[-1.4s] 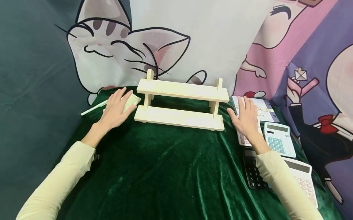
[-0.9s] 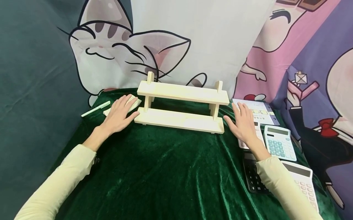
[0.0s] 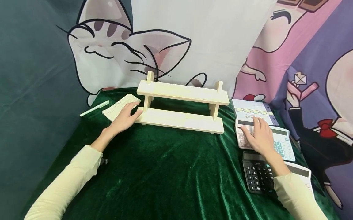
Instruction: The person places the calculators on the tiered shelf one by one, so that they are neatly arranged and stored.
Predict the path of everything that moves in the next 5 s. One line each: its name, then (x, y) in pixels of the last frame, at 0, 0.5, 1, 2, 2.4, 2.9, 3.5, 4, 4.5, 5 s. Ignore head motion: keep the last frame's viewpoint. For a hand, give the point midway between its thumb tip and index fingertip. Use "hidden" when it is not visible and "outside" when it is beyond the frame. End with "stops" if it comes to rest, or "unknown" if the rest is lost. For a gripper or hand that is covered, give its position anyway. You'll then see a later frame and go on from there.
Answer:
black calculator: (258, 173) (258, 173) (258, 173) (258, 173) (252, 162) (248, 159) (239, 147) (227, 134) (212, 120) (197, 103)
right hand: (249, 122) (259, 138) (261, 146) (256, 157) (254, 157) (249, 155) (241, 140) (229, 126) (212, 112) (195, 95)

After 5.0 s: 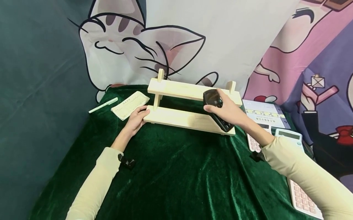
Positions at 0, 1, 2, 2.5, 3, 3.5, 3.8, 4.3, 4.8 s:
black calculator: (216, 105) (177, 77) (177, 81) stops
right hand: (209, 95) (175, 67) (173, 79) (169, 91) (168, 88) (164, 88) (165, 88) (193, 93) (235, 102)

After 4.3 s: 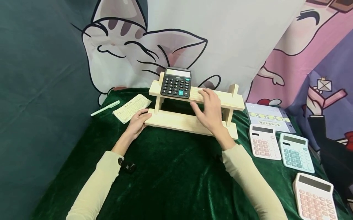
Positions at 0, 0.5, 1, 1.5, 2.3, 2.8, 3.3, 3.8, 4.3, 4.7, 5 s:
pale pink calculator: (265, 142) (265, 142) (265, 142) (265, 142) (263, 137) (263, 134) (263, 132) (265, 127) (258, 109) (239, 98) (228, 95)
right hand: (195, 97) (238, 105) (263, 117) (264, 131) (262, 134) (262, 131) (261, 129) (261, 119) (251, 100) (233, 92) (223, 91)

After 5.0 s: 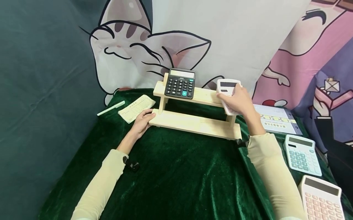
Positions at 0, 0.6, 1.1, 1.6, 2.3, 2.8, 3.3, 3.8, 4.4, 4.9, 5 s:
pale pink calculator: (229, 95) (221, 94) (221, 94) (223, 95) stops
right hand: (227, 92) (219, 88) (217, 91) (221, 107) (221, 106) (221, 105) (220, 105) (221, 105) (250, 111) (279, 132) (284, 137)

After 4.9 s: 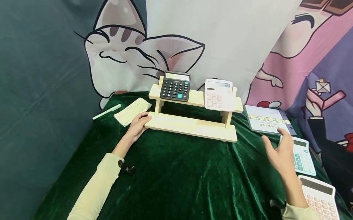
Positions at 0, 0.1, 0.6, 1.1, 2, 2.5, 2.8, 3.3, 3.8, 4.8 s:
pale pink calculator: (318, 200) (318, 200) (318, 200) (318, 200) (310, 194) (309, 193) (305, 190) (292, 180) (270, 163) (221, 138)
right hand: (273, 133) (278, 138) (300, 161) (310, 183) (312, 192) (313, 192) (310, 187) (294, 170) (268, 153) (222, 131)

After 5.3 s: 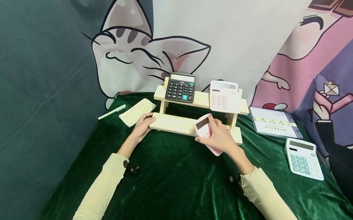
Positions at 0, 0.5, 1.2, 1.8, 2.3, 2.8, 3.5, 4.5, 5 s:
pale pink calculator: (208, 131) (187, 124) (180, 121) (182, 123) (182, 122) (178, 119) (175, 118) stops
right hand: (202, 126) (182, 120) (175, 115) (188, 125) (186, 130) (179, 129) (176, 127) (205, 128) (255, 133)

